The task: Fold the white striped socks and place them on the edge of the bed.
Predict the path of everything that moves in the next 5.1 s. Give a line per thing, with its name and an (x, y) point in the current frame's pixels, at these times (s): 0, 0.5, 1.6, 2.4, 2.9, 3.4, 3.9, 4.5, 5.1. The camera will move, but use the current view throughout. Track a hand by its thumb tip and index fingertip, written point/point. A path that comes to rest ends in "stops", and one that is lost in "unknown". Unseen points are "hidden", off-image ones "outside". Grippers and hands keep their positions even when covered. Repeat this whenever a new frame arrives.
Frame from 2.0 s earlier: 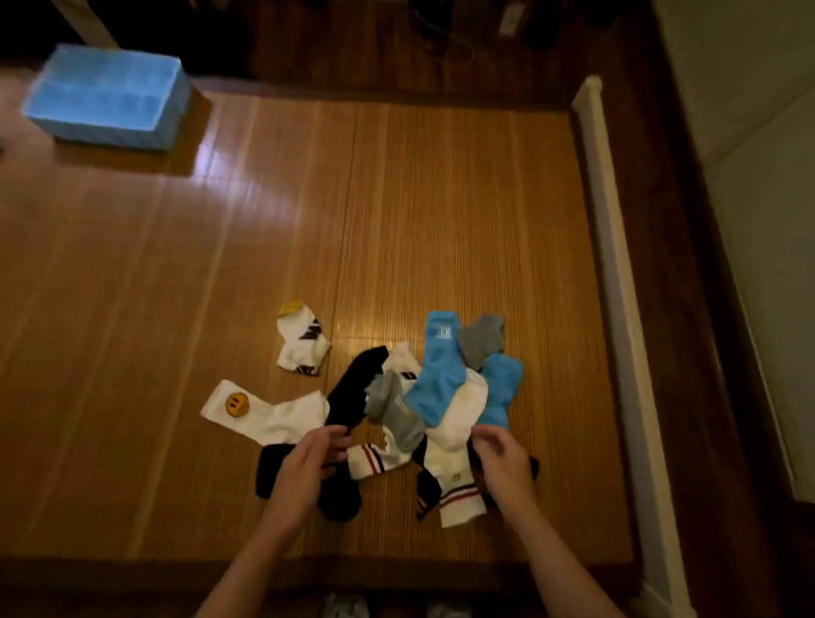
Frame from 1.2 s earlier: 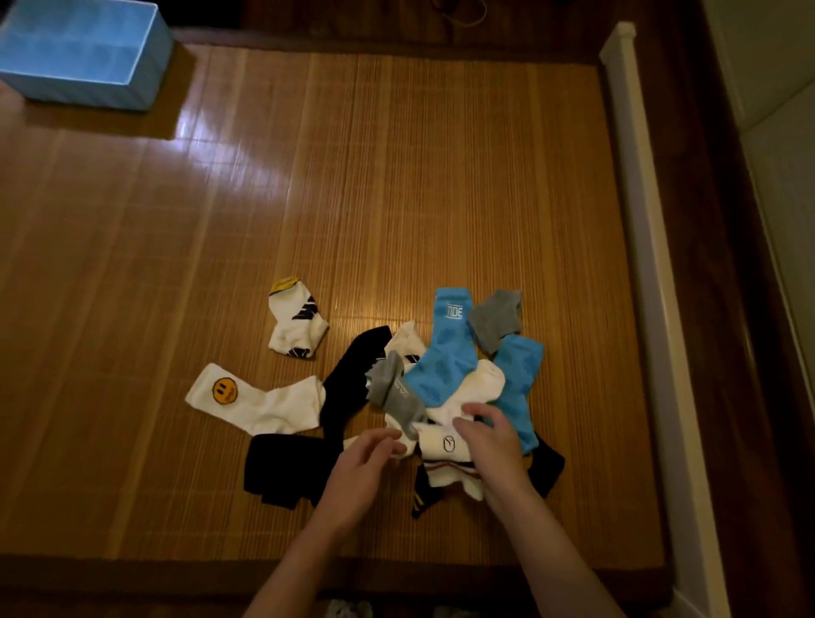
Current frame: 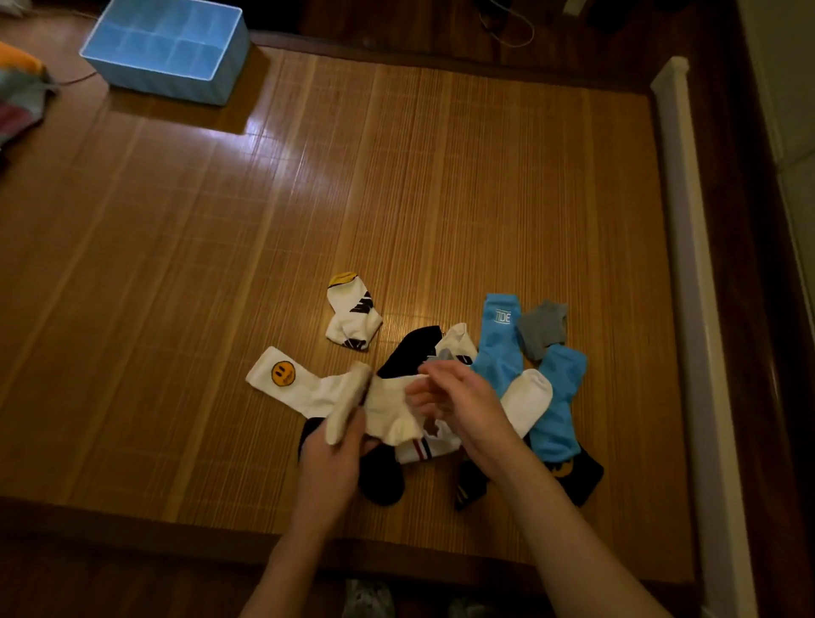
white sock with red and navy stripes: (369, 408) (336, 409) (446, 418) (536, 408) (548, 412) (484, 432) (500, 439) (542, 407) (583, 428)
white sock with red and navy stripes: (429, 446) (424, 442) (565, 397) (633, 452) (632, 460) (568, 477) (553, 467) (602, 429) (682, 441)
left hand: (359, 408)/(367, 396) (303, 400)/(317, 396) (419, 389)/(430, 391) (534, 418)/(551, 398) (549, 433)/(547, 394) (455, 423)/(460, 400) (430, 446)/(427, 419) (473, 406)/(513, 419) (518, 460)/(517, 392)
right hand: (427, 368)/(415, 371) (447, 431)/(445, 417) (544, 408)/(564, 360) (551, 434)/(571, 397) (549, 444)/(570, 402) (536, 456)/(503, 492) (563, 404)/(539, 391) (522, 439)/(522, 406) (575, 411)/(577, 384)

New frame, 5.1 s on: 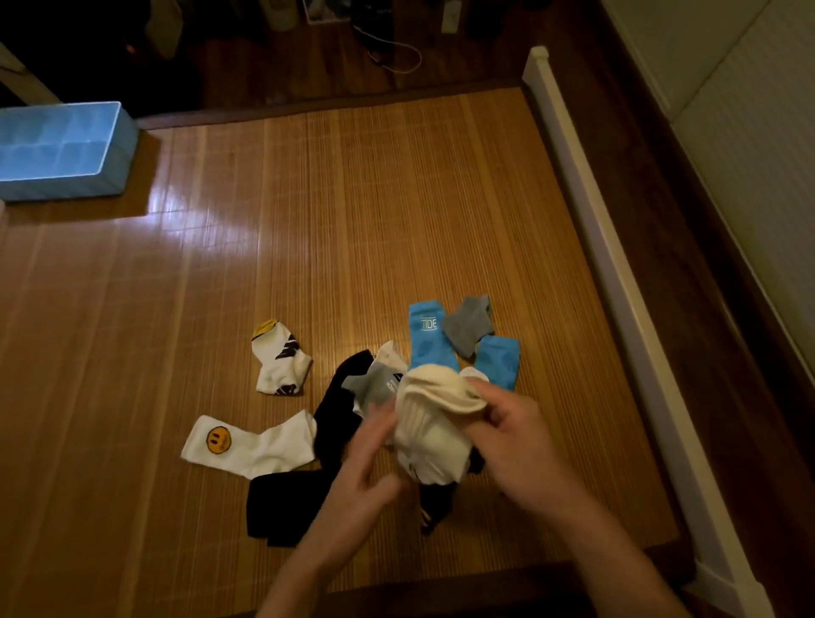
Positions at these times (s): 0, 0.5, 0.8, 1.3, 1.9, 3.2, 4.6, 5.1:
white sock with red and navy stripes: (433, 420) (441, 431) (446, 440) (468, 398) (416, 421) (419, 441) (444, 463) (444, 444)
white sock with red and navy stripes: (436, 415) (441, 431) (446, 440) (468, 398) (416, 421) (422, 447) (444, 463) (444, 444)
left hand: (415, 468)/(407, 398) (444, 483)/(443, 448) (444, 491)/(447, 455) (402, 432)/(408, 412) (408, 415)/(423, 402) (384, 438)/(401, 421) (423, 459)/(427, 436) (419, 451)/(421, 417)
right hand: (440, 405)/(425, 378) (457, 380)/(448, 370) (454, 400)/(448, 376) (495, 368)/(502, 342) (425, 437)/(429, 392) (467, 397)/(445, 392) (444, 420)/(433, 414) (458, 438)/(448, 409)

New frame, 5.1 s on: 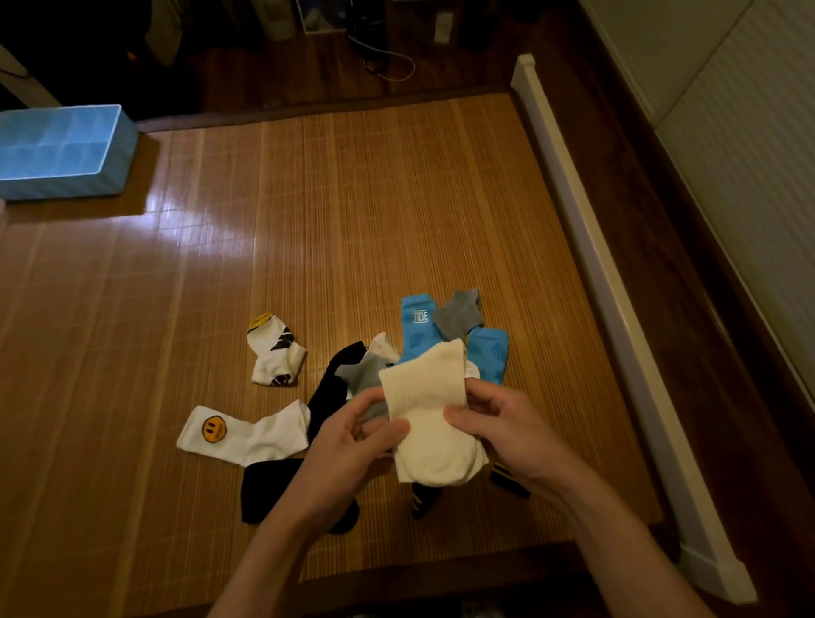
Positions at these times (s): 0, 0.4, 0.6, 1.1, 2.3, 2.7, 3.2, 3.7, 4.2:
white sock with red and navy stripes: (430, 414) (432, 428) (435, 433) (424, 417) (395, 415) (406, 418) (405, 418) (417, 419) (414, 411)
white sock with red and navy stripes: (430, 414) (432, 428) (435, 433) (424, 417) (395, 415) (406, 418) (405, 418) (417, 419) (414, 411)
left hand: (406, 420)/(409, 390) (400, 412)/(414, 396) (394, 415)/(417, 409) (407, 419)/(391, 373) (389, 412)/(383, 382) (397, 429)/(390, 392) (393, 385)/(404, 375) (391, 355)/(407, 367) (397, 377)/(405, 367)
right hand: (444, 409)/(434, 382) (446, 412)/(434, 400) (447, 421)/(442, 416) (432, 410)/(430, 376) (406, 398)/(404, 374) (416, 374)/(414, 367) (407, 372)/(398, 363) (417, 363)/(408, 350) (433, 377)/(425, 364)

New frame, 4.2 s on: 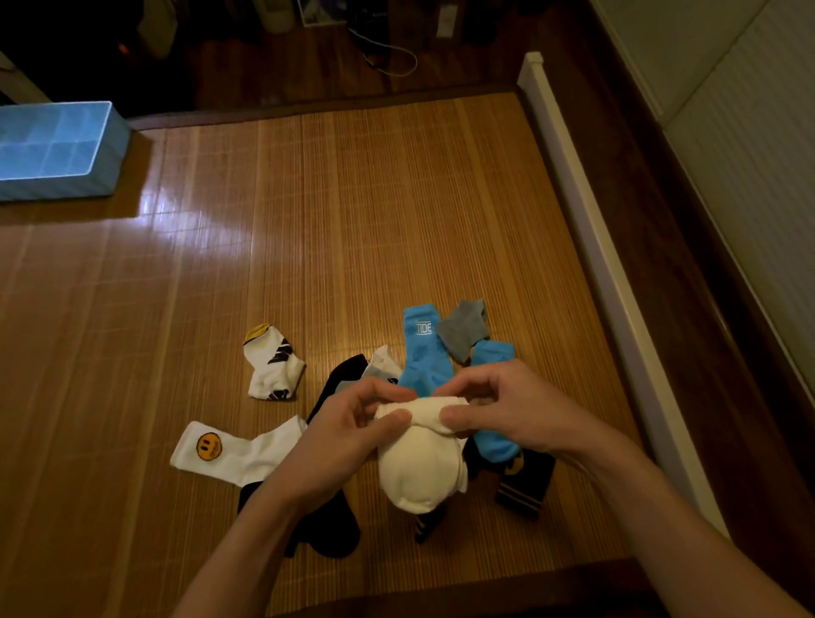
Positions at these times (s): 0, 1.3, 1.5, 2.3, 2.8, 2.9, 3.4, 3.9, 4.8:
white sock with red and navy stripes: (422, 449) (421, 443) (423, 449) (429, 460) (431, 475) (429, 471) (426, 456) (432, 444) (438, 444)
white sock with red and navy stripes: (422, 449) (421, 443) (423, 449) (429, 460) (431, 475) (429, 471) (426, 456) (432, 444) (438, 444)
left hand: (403, 411)/(411, 399) (405, 435)/(419, 411) (399, 432)/(425, 413) (421, 450)/(430, 417) (424, 466)/(435, 432) (424, 467)/(434, 425) (421, 444)/(433, 431) (425, 455)/(438, 409) (426, 444)/(439, 427)
right hand: (441, 412)/(433, 396) (449, 430)/(443, 413) (450, 433)/(444, 416) (439, 446)/(436, 422) (436, 459)/(433, 434) (437, 468)/(420, 436) (446, 432)/(440, 427) (433, 475)/(424, 439) (423, 449)/(434, 416)

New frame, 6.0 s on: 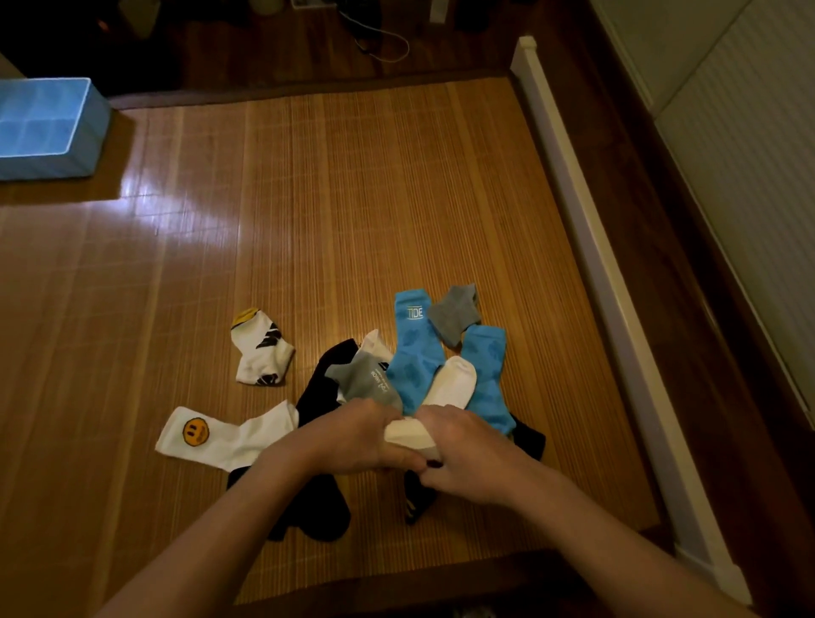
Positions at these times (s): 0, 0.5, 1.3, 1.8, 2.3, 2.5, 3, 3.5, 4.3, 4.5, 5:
white sock with red and navy stripes: (411, 436) (455, 414) (527, 399) (581, 398) (600, 397) (601, 396) (608, 394) (620, 374) (613, 376) (616, 376) (609, 371)
white sock with red and navy stripes: (411, 436) (455, 414) (527, 399) (581, 398) (600, 397) (601, 396) (608, 394) (620, 374) (613, 376) (616, 376) (609, 371)
left hand: (424, 464)/(411, 445) (450, 385)/(467, 428) (537, 391)/(547, 392) (590, 390)/(601, 394) (630, 394)/(619, 393) (638, 399)/(627, 396) (629, 388)/(629, 389) (662, 375)/(657, 387) (645, 367)/(636, 384) (651, 365)/(641, 378) (611, 361)/(611, 366)
right hand: (410, 465)/(412, 431) (446, 408)/(415, 423) (563, 393)/(522, 405) (602, 393)/(596, 381) (601, 407)/(613, 382) (612, 415)/(633, 379) (646, 393)/(639, 367) (641, 390)/(643, 377) (625, 389)/(641, 358) (620, 384)/(633, 360) (607, 381)/(628, 363)

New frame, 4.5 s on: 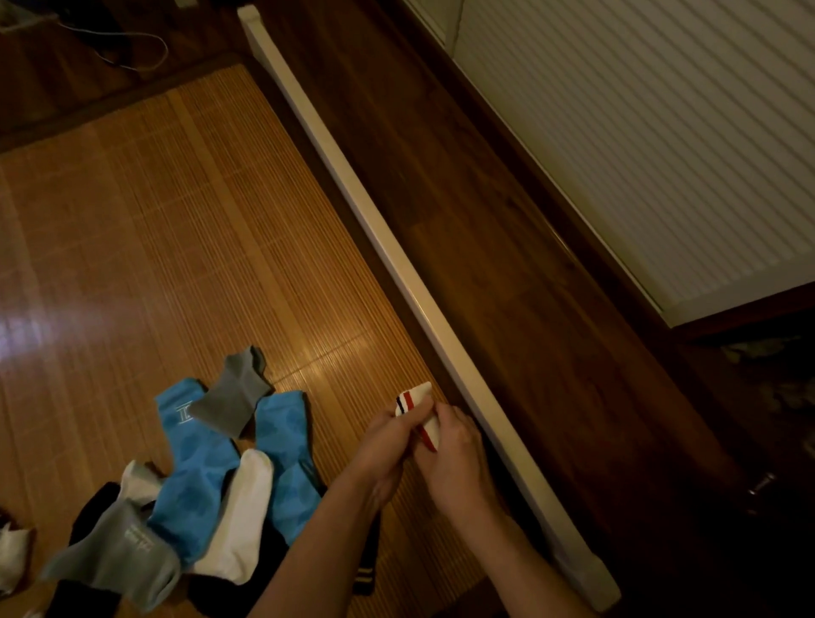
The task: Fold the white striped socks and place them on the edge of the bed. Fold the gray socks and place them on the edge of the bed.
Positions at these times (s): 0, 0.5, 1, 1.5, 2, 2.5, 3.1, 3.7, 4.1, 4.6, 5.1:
white sock with red and navy stripes: (419, 410) (432, 387) (444, 380) (454, 392) stops
white sock with red and navy stripes: (419, 410) (432, 387) (444, 380) (454, 392) stops
gray ankle sock with white lettering: (118, 556) (118, 556) (118, 556) (118, 556) (118, 556) (39, 588) outside outside outside (22, 607) outside
gray ankle sock: (232, 394) (232, 394) (232, 394) (232, 394) (232, 394) (232, 394) (232, 394) (232, 394) (232, 394) (133, 401) (74, 488)
left hand: (435, 397)/(440, 407) (415, 389)/(423, 389) (433, 397)/(438, 397) (256, 495)/(270, 477) outside outside outside outside outside outside/(0, 560) outside
right hand: (411, 431)/(425, 390) (426, 406)/(445, 375) (439, 407)/(446, 380) (328, 478)/(319, 456) (154, 568)/(157, 548) (33, 591)/(37, 600) outside (185, 538)/(186, 530) (230, 450)/(229, 442) (125, 399)/(126, 385) (70, 480)/(81, 464)

